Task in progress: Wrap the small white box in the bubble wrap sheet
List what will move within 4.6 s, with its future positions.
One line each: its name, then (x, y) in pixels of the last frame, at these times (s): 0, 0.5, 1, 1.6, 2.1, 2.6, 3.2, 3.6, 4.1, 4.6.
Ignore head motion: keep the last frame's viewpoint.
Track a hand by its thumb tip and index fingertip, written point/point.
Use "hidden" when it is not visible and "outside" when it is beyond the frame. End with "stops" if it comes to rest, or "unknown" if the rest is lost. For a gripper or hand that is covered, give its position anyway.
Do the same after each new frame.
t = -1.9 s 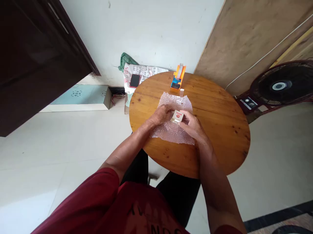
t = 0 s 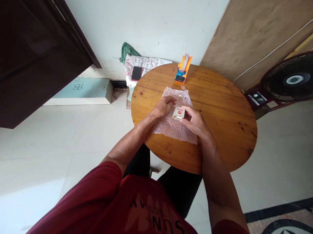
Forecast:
pink bubble wrap sheet: (175, 120) (175, 120) (175, 120) (176, 118) (180, 109) (179, 108) (182, 113) (181, 113) (179, 113) (178, 111)
left hand: (171, 106)/(177, 103) (171, 106)/(177, 103) (176, 114)/(180, 108) (171, 128)/(173, 126) (175, 112)/(174, 111) (181, 112)/(177, 112) (181, 117)/(175, 117) stops
right hand: (181, 120)/(179, 108) (181, 120)/(178, 108) (183, 120)/(180, 104) (184, 121)/(180, 106) (196, 105)/(185, 103) (184, 115)/(183, 107) (187, 117)/(188, 119) (184, 115)/(184, 118) (187, 113)/(184, 115) (180, 118)/(177, 122)

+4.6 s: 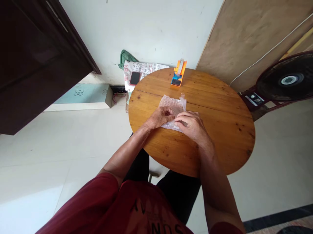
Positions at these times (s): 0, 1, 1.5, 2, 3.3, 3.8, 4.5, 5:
pink bubble wrap sheet: (174, 114) (172, 114) (172, 113) (173, 113) (178, 112) (181, 113) (183, 115) (184, 116)
left hand: (177, 118)/(172, 117) (162, 121)/(159, 115) (163, 119)/(160, 119) (165, 118)/(160, 120) (173, 123)/(171, 108) (169, 125)/(179, 123) (173, 127)/(178, 127) (175, 128)/(179, 128)
right hand: (176, 121)/(174, 124) (176, 121)/(174, 122) (176, 121)/(173, 122) (175, 121)/(174, 123) (175, 122)/(175, 122) (177, 122)/(176, 118) (188, 125)/(181, 117) (190, 123)/(190, 126)

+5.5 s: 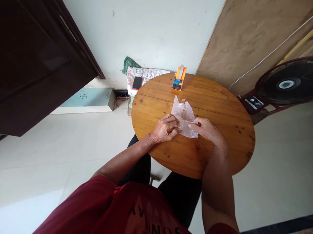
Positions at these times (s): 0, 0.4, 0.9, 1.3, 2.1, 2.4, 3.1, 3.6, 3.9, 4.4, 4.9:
pink bubble wrap sheet: (184, 118) (184, 118) (181, 116) (181, 116) (179, 114) stops
left hand: (178, 129)/(179, 130) (177, 130)/(179, 130) (177, 130)/(179, 130) (176, 129)/(180, 130) (176, 129)/(179, 130) (177, 129)/(180, 129) (177, 129)/(180, 128) (177, 129)/(180, 128) (176, 128)/(179, 128) (176, 128)/(181, 123) (178, 128)/(180, 126)
right hand: (190, 126)/(195, 130) (188, 125)/(194, 128) (186, 121)/(186, 121) (183, 119)/(184, 120) (181, 119)/(178, 117) (181, 120)/(178, 114) (181, 127)/(176, 115) (185, 122)/(180, 114) (183, 122)/(178, 115) (184, 122)/(181, 111) (186, 126)/(183, 124)

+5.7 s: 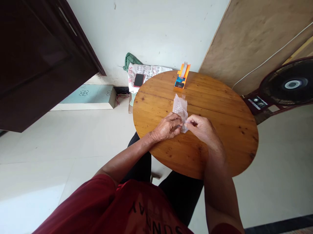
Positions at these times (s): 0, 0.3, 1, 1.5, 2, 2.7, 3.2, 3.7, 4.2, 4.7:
left hand: (180, 128)/(183, 127) (180, 128)/(181, 126) (186, 125)/(181, 123) (180, 125)/(180, 123) (180, 124)/(184, 117) (179, 125)/(183, 117) (180, 125)/(183, 117) (181, 126)/(185, 119) stops
right hand: (186, 124)/(187, 127) (185, 126)/(182, 129) (184, 127)/(180, 125) (186, 127)/(182, 126) (192, 117)/(190, 119) (192, 114)/(190, 113) (185, 108)/(185, 110) (192, 108)/(192, 110) (191, 107)/(192, 109) (186, 110)/(183, 109)

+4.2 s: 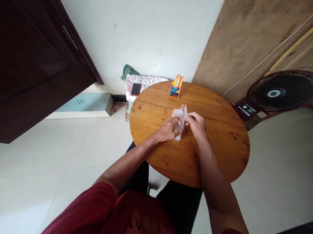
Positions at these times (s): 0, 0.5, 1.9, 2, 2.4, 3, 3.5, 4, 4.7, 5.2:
right hand: (185, 115)/(186, 117) (181, 117)/(178, 117) (182, 119)/(180, 117) (182, 118)/(181, 117) (184, 115)/(186, 112) (179, 114)/(180, 115) (180, 112)/(182, 115) stops

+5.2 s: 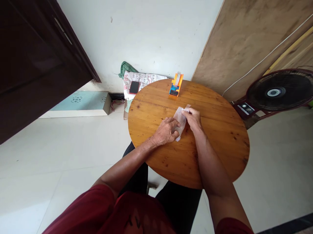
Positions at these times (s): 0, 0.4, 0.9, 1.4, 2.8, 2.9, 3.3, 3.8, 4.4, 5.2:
left hand: (175, 132)/(180, 127) (175, 133)/(181, 123) (175, 132)/(181, 126) (175, 132)/(180, 124) (175, 132)/(179, 125) (175, 132)/(179, 125) (175, 132)/(180, 124) (175, 132)/(182, 125) (176, 131)/(181, 128) (176, 130)/(173, 113)
right hand: (183, 111)/(183, 114) (183, 111)/(184, 114) (183, 111)/(184, 115) (182, 111)/(183, 114) (182, 111)/(186, 116) (183, 111)/(185, 115) (182, 111)/(186, 116) (183, 111)/(184, 114) (183, 110)/(185, 112) (179, 121)/(180, 122)

